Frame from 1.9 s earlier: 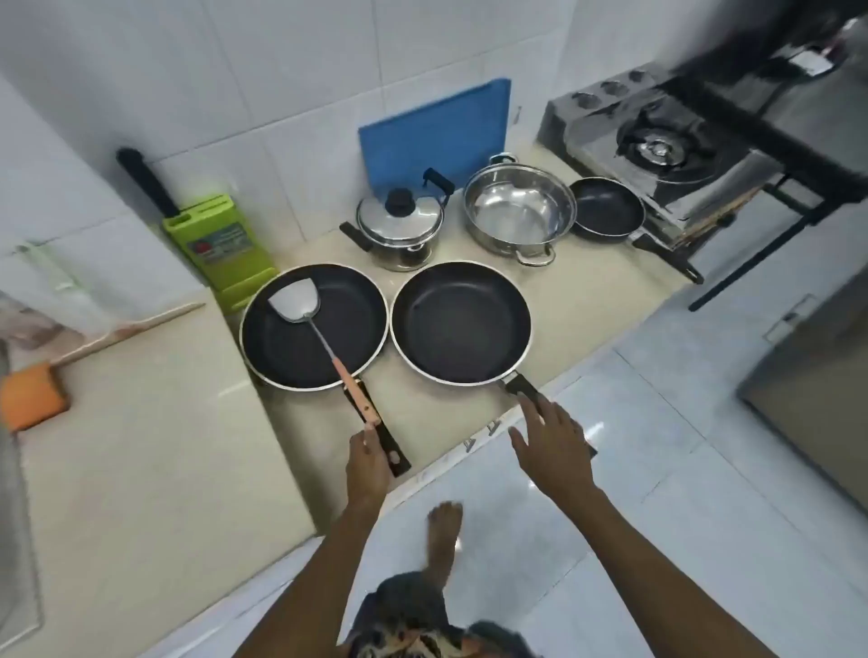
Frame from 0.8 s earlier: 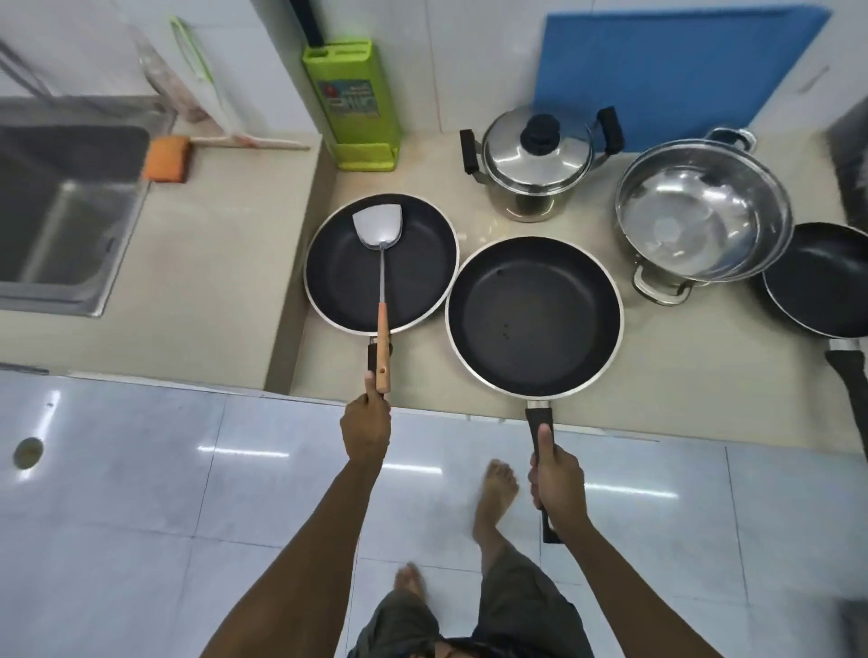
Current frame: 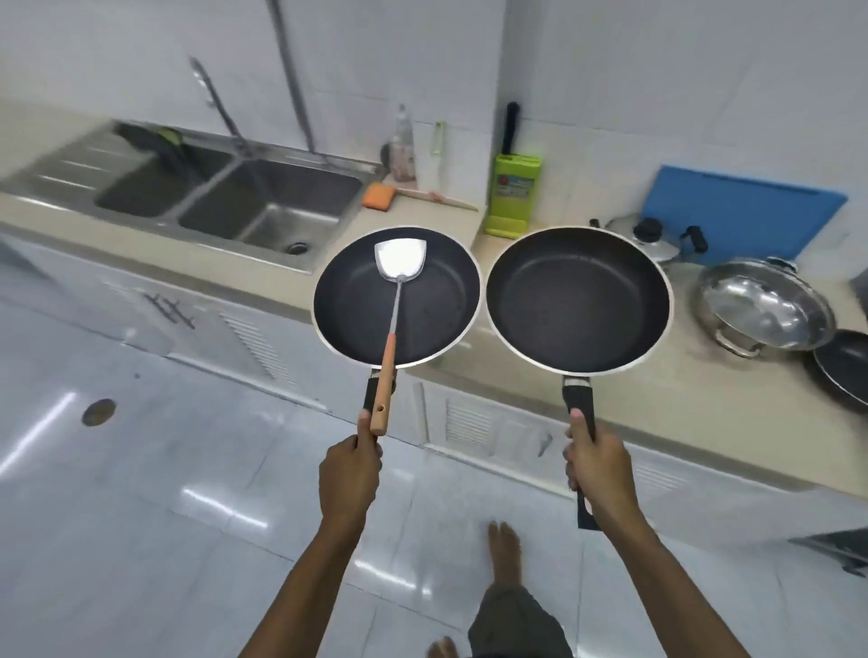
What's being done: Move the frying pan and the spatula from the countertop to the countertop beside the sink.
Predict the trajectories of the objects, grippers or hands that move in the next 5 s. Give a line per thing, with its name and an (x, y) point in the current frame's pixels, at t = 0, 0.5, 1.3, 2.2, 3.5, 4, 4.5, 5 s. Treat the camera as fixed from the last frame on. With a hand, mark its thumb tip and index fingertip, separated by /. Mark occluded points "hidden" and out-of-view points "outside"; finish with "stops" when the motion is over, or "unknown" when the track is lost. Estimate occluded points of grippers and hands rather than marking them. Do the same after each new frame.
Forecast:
medium black frying pan: (397, 297) (57, 242) outside outside outside outside stops
metal spatula with wooden handle: (392, 330) (68, 278) outside outside outside outside outside outside
large black frying pan: (579, 300) (275, 208) outside outside outside outside outside outside
left hand: (364, 411)/(382, 459) (77, 373)/(127, 411) outside outside outside outside stops
right hand: (573, 415)/(562, 444) (300, 310)/(306, 331) (36, 201)/(40, 216) outside outside outside outside outside

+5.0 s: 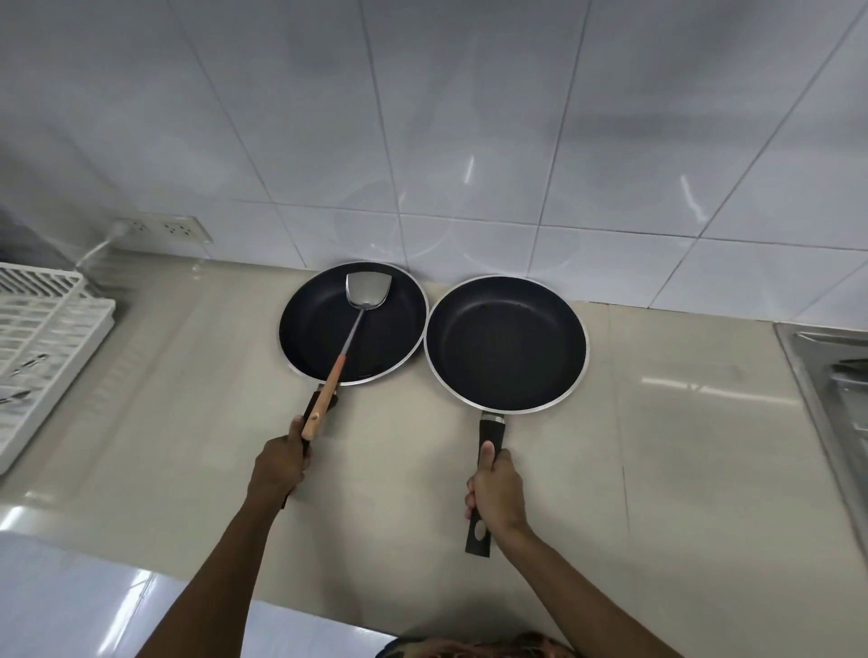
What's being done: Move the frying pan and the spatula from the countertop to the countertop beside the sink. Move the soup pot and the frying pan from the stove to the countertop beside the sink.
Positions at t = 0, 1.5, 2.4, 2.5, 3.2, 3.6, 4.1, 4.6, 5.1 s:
left hand: (298, 415)/(312, 461) outside unknown
right hand: (490, 443)/(478, 466) outside unknown

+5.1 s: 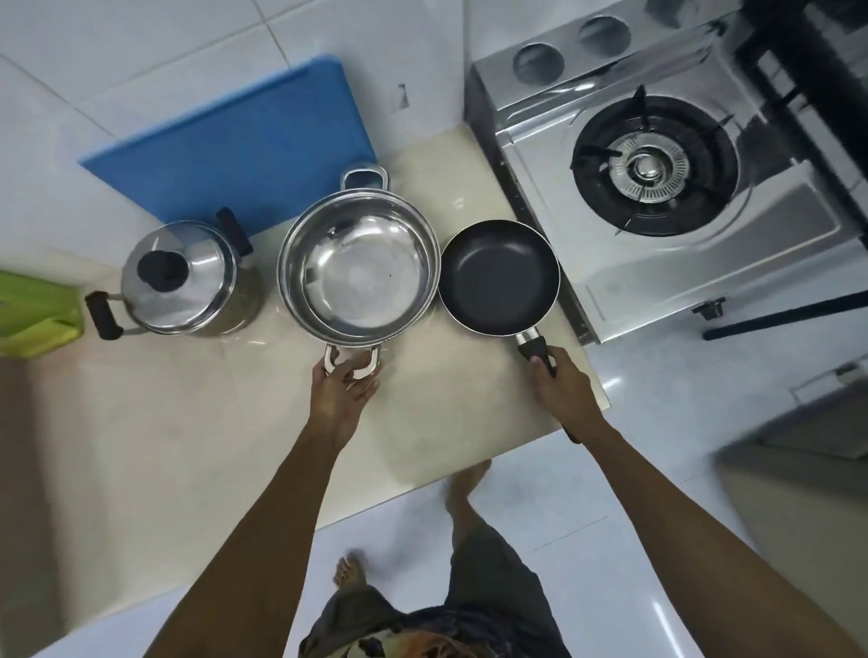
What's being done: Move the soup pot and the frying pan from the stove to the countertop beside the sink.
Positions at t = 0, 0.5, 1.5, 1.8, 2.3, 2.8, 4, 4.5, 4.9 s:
open steel soup pot: (359, 269) (360, 292) outside outside outside outside outside outside outside
small black frying pan: (498, 278) (499, 284) (106, 553) outside outside outside outside outside outside
left hand: (362, 367)/(350, 360) (372, 387)/(353, 372) outside outside outside outside outside outside outside
right hand: (536, 357)/(539, 353) (530, 364)/(524, 370) outside outside outside outside outside outside outside

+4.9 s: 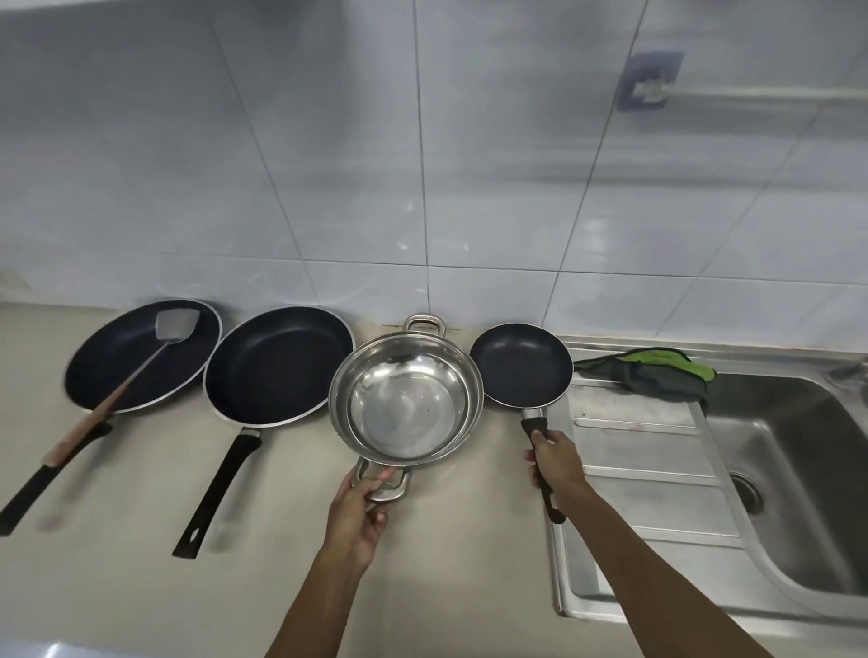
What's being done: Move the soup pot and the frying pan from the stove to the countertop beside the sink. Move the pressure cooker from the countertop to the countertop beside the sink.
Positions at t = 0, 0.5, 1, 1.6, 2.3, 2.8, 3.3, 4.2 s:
open steel soup pot: (406, 399) (410, 387) (410, 387) (426, 386) stops
left hand: (386, 487)/(378, 460) (401, 465)/(389, 447) (399, 463)/(390, 451) (405, 495)/(412, 489) (600, 647)/(603, 640) outside outside outside
right hand: (538, 434)/(533, 436) (531, 428)/(524, 429) (531, 429)/(526, 431) (536, 484)/(531, 487) outside/(666, 657) outside outside outside

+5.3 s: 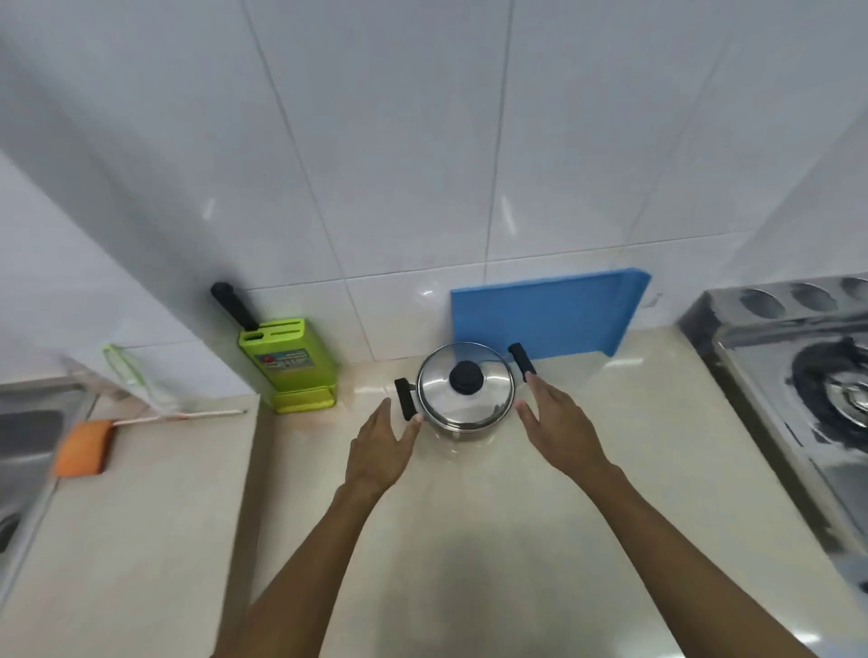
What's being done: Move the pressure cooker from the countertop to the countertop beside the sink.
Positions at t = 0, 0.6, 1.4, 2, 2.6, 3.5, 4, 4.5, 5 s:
lidded steel pressure cooker with black handles: (464, 389) (465, 389) (431, 429) outside outside outside outside outside outside
left hand: (419, 415)/(385, 400) (401, 406)/(405, 393) (350, 467)/(347, 445) outside unknown
right hand: (518, 402)/(531, 379) (534, 360)/(530, 350) (509, 386)/(500, 374) outside/(56, 645) outside outside outside outside outside

